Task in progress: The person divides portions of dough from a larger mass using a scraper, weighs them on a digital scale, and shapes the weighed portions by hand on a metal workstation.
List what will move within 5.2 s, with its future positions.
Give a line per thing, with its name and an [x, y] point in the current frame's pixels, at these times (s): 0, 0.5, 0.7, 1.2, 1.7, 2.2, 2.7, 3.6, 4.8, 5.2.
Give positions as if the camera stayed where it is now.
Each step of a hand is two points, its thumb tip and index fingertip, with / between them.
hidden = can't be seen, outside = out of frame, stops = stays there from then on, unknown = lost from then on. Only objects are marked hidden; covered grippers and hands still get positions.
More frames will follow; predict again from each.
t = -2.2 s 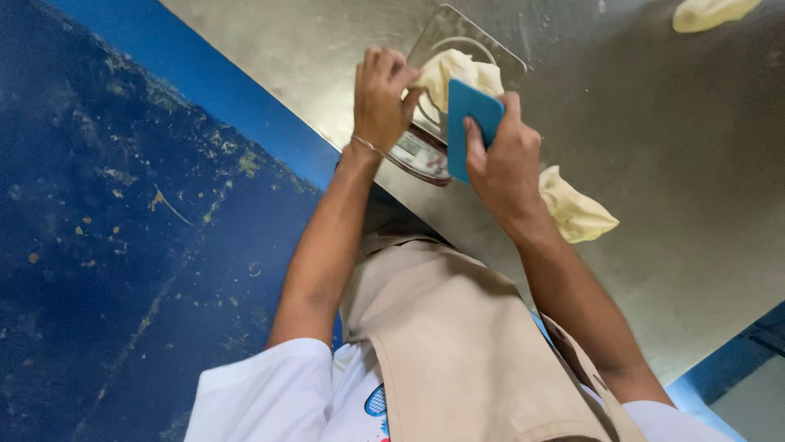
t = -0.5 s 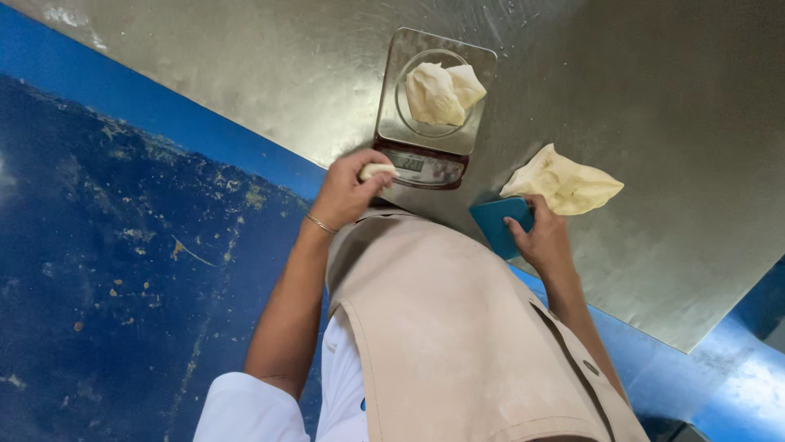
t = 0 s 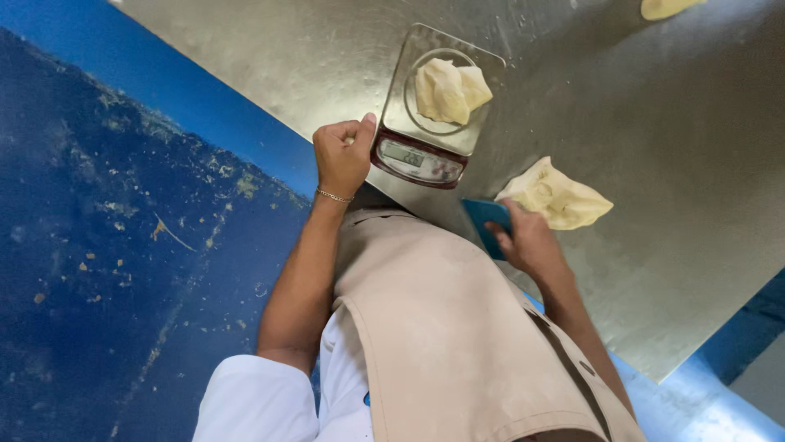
blue plastic dough scraper: [487, 226] [445, 116] [431, 101] [497, 251] [494, 262] [482, 217] [462, 121] [526, 202] [522, 178] [522, 178]
lumpy dough portion: [450, 91] [456, 95] [467, 93] [459, 118] [459, 118] [475, 122] [489, 108] [464, 72] stops
small dough scrap: hidden hidden hidden [350, 111] [301, 130] hidden hidden [333, 115] [314, 152] [348, 159]
left hand: [375, 121]/[366, 143] [433, 128]/[431, 111] [430, 133]/[427, 125] [364, 115]/[359, 100] [318, 109]/[319, 134] [435, 133]/[444, 107] [433, 140]/[434, 132] [347, 114]/[349, 111] [343, 152]/[344, 148] [363, 162]/[360, 147]
right hand: [489, 225]/[497, 208] [453, 137]/[461, 125] [441, 117]/[448, 101] [491, 241]/[505, 218] [489, 255]/[508, 238] [478, 213]/[496, 203] [456, 132]/[477, 114] [528, 190]/[558, 189] [425, 194]/[424, 189] [407, 146]/[439, 83]

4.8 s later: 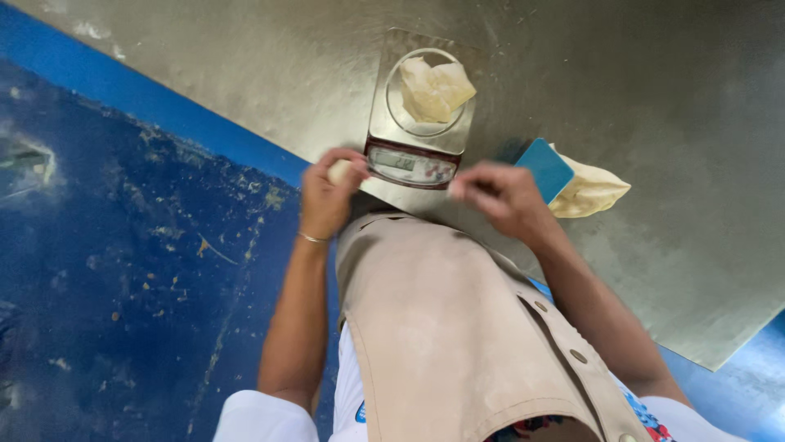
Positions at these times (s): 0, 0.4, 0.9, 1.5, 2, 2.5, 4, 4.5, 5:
blue plastic dough scraper: [542, 172] [542, 172] [542, 172] [542, 172] [542, 172] [542, 172] [542, 172] [517, 203] [538, 246]
small dough scrap: [342, 171] [375, 173] [422, 200] [344, 156] [403, 189] [416, 204] [366, 161] [410, 174] [448, 186]
left hand: [369, 166]/[370, 162] [389, 174]/[385, 159] [442, 214]/[443, 212] [366, 153]/[370, 153] [418, 191]/[416, 179] [435, 212]/[433, 213] [392, 157]/[390, 160] [428, 152]/[420, 168] [471, 194]/[469, 189]
right hand: [455, 197]/[454, 192] [431, 151]/[456, 83] [447, 217]/[440, 192] [476, 144]/[478, 136] [441, 187]/[464, 117] [440, 215]/[433, 201] [631, 51]/[750, 7] [504, 218]/[552, 219] [536, 248]/[550, 237]

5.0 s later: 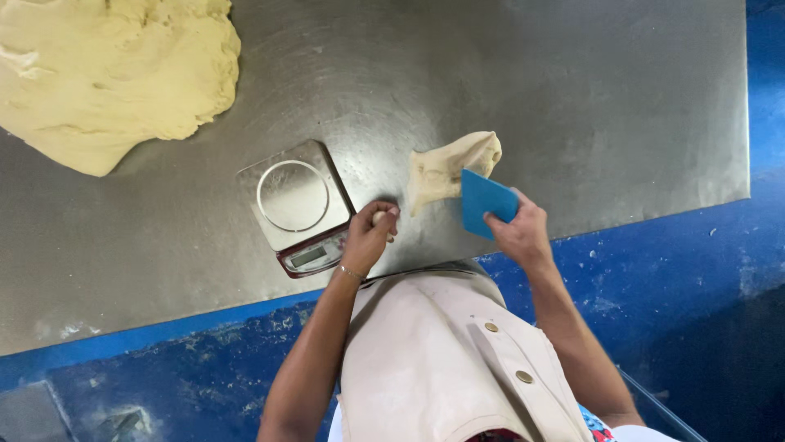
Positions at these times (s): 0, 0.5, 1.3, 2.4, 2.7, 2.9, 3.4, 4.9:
blue plastic dough scraper: [487, 204] [447, 208] [446, 218] [465, 226] [491, 209] [477, 208] [407, 215] [428, 221]
flat tapered dough slab: [454, 167] [414, 181] [430, 185] [418, 183] stops
small dough scrap: [379, 219] [364, 168] [364, 168] [364, 168] [378, 166] [387, 165] [389, 197] [418, 202]
left hand: [396, 212]/[396, 207] [400, 208]/[385, 185] [409, 210]/[388, 192] [313, 217]/[314, 211] [372, 157]/[373, 138] [385, 173]/[380, 161] [383, 212]/[376, 192] [415, 209]/[414, 201]
right hand: [480, 210]/[489, 188] [447, 205]/[456, 174] [442, 214]/[449, 183] [460, 215]/[473, 194] [492, 194]/[509, 174] [481, 193]/[496, 174] [412, 205]/[415, 182] [428, 205]/[435, 181]

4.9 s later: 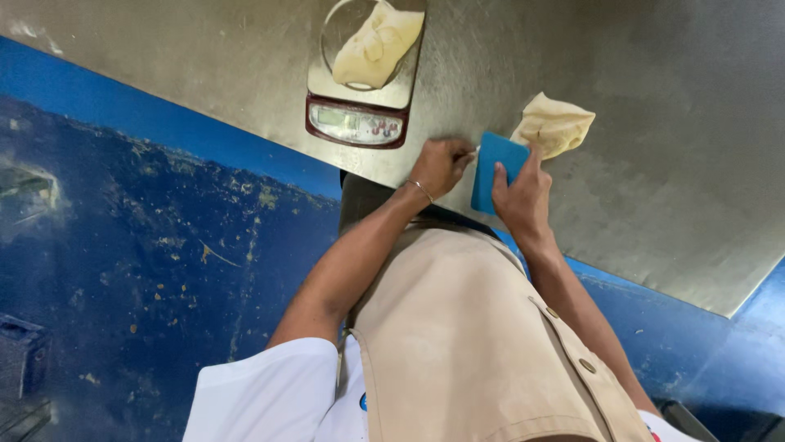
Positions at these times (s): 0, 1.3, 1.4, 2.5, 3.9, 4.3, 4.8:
blue plastic dough scraper: [498, 173] [492, 154] [511, 171] [554, 171] [588, 81] [561, 149] [549, 147]
flat tapered dough slab: [554, 125] [554, 125] [554, 125] [547, 142] [544, 153] [530, 132] [392, 44]
oblong dough portion: [377, 45] [382, 28] [372, 2] hidden hidden hidden hidden
left hand: [469, 157]/[473, 149] [387, 64]/[374, 29] [357, 14]/outside [513, 172]/[504, 140] [552, 129]/[570, 96] [504, 129]/[504, 106] [347, 72]/[316, 43]
right hand: [499, 160]/[524, 141] [497, 142]/[519, 131] [517, 156]/[541, 147] [549, 179]/[571, 170] [584, 106]/[604, 90] [561, 157]/[582, 141] [551, 131]/[578, 123]

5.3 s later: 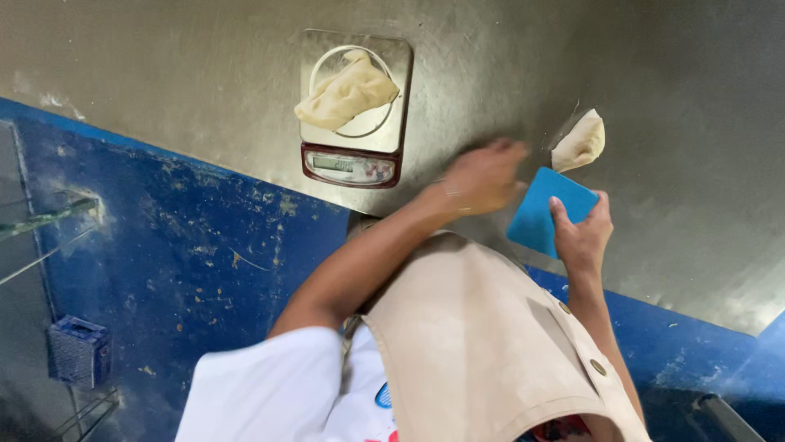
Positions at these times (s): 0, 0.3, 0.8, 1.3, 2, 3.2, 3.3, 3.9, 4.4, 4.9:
blue plastic dough scraper: [549, 214] [575, 232] [537, 180] [509, 118] [540, 188] [498, 178] [500, 175] [487, 150] [495, 199] [512, 186]
small dough scrap: [471, 191] [471, 191] [471, 191] [471, 191] [482, 178] [480, 155] [481, 155] [489, 160] [496, 164] [493, 167]
small dough wedge: [579, 141] [591, 128] [504, 131] [482, 153] [484, 130] stops
left hand: [518, 185]/[521, 149] [578, 149]/[593, 114] [481, 149]/[484, 123] [468, 148]/[471, 129] [479, 182]/[485, 169] [479, 151]/[480, 147] [478, 155]/[479, 150] [473, 156]/[475, 148] [424, 132]/[412, 114] [484, 167]/[493, 161]
right hand: [554, 197]/[579, 194] [584, 214]/[606, 218] [539, 172]/[562, 164] [505, 102]/[523, 83] [540, 171]/[565, 163] [498, 170]/[517, 159] [502, 164]/[520, 151] [491, 146]/[512, 126] [495, 191]/[511, 179] [519, 176]/[538, 166]

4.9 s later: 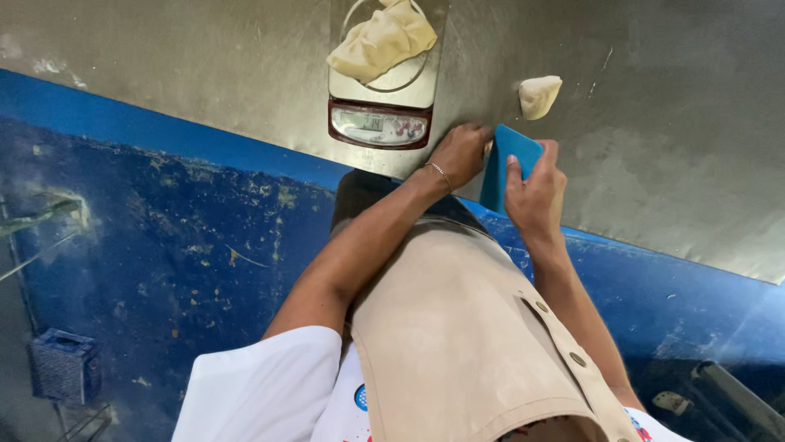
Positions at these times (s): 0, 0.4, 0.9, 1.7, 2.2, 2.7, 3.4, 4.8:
blue plastic dough scraper: [509, 167] [493, 167] [540, 184] [556, 236] [588, 228] [596, 181] [540, 185] [395, 93]
flat tapered dough slab: [381, 42] [381, 42] [383, 61] outside hidden hidden hidden hidden
small dough scrap: [488, 147] [470, 146] [492, 182] [492, 182] [492, 182] hidden hidden hidden
small dough wedge: [538, 96] [538, 96] [538, 96] [538, 96] [538, 96] [446, 173] [322, 104] hidden
left hand: [477, 147]/[487, 140] [469, 149]/[472, 141] [381, 114]/[388, 68] outside unknown
right hand: [516, 155]/[536, 144] [495, 154]/[512, 138] [544, 170]/[564, 160] [576, 228]/[597, 231] [601, 218]/[621, 220] [611, 165]/[632, 163] [547, 171]/[567, 165] [393, 109]/[407, 85]

